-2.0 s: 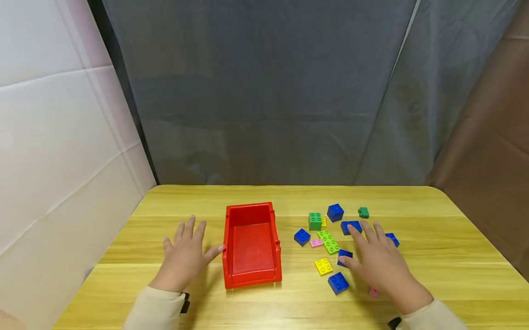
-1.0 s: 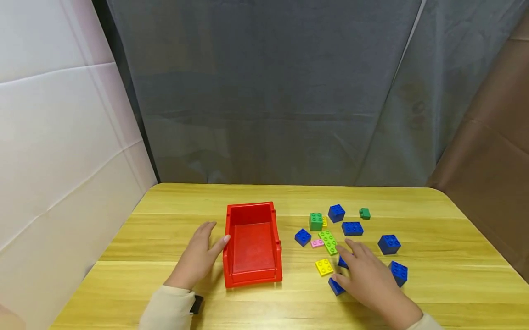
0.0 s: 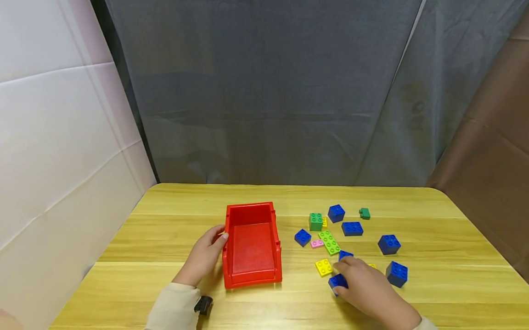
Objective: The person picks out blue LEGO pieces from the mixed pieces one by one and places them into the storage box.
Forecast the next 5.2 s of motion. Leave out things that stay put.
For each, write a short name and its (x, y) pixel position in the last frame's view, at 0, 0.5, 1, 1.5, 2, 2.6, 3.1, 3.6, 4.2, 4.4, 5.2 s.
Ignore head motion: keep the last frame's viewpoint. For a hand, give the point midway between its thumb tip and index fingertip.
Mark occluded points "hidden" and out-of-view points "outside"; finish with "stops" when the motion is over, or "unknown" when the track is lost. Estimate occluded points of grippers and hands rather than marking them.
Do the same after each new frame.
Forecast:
blue 2x2 LEGO brick: (338, 283) (337, 285) (333, 285) (324, 275) (306, 267) (284, 260) (261, 257) (246, 258) (238, 263) stops
right hand: (321, 278) (323, 287) (319, 285) (308, 276) (291, 267) (268, 260) (246, 257) (231, 258) (224, 264) (223, 265) (226, 271)

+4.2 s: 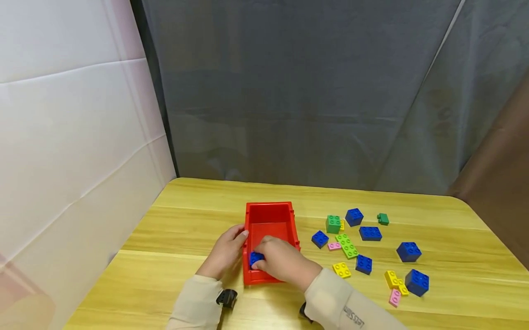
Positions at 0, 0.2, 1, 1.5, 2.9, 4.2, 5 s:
right hand: (242, 260) (242, 262) (244, 267) (245, 268) (243, 255) (281, 243) (312, 244)

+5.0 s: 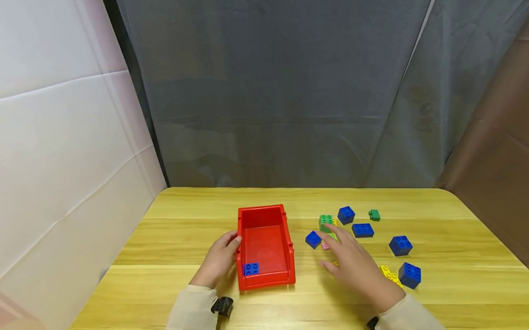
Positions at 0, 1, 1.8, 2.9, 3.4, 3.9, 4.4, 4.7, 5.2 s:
blue 2x2 LEGO brick: (357, 261) (357, 261) (358, 260) (359, 257) (351, 248) (327, 242) (298, 241) (285, 241) (269, 245)
right hand: (306, 245) (332, 253) (341, 259) (344, 256) (335, 248) (312, 242) (286, 242) (273, 241) (258, 246)

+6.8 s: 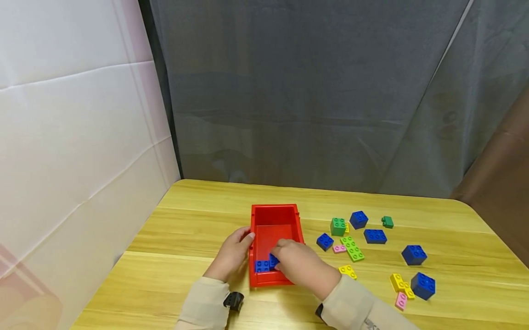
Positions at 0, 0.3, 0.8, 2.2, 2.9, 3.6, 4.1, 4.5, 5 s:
right hand: (262, 260) (262, 261) (261, 263) (258, 266) (250, 258) (256, 238) (268, 233) (280, 229) (291, 225)

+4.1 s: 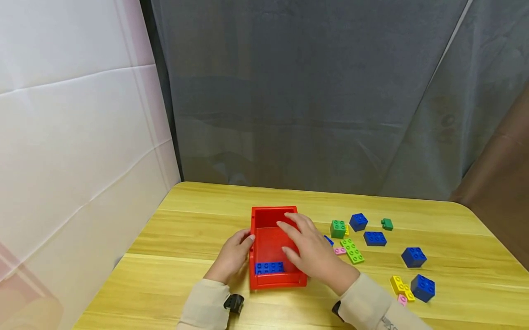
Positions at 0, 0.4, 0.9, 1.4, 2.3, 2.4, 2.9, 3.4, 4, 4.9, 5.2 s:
blue 2x2 LEGO brick: (328, 241) (328, 241) (328, 241) (328, 241) (323, 243) (323, 243) (322, 243) (322, 244) (322, 243) (318, 236) (313, 232)
right hand: (268, 235) (280, 231) (291, 226) (297, 230) (307, 240) (308, 241) (310, 245) (310, 244) (310, 243) (303, 235) (299, 232)

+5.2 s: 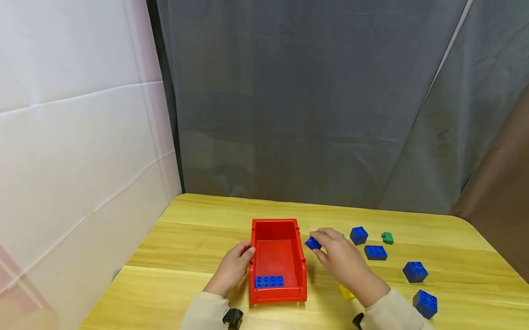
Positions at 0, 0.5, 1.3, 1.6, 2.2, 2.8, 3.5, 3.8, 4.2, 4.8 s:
blue 2x2 LEGO brick: (313, 243) (308, 243) (284, 261) (280, 268) (283, 271) (286, 272) (289, 277) (289, 279) (287, 282) (284, 282)
right hand: (299, 243) (293, 244) (271, 262) (267, 268) (268, 271) (272, 272) (276, 276) (277, 278) (276, 282) (274, 282)

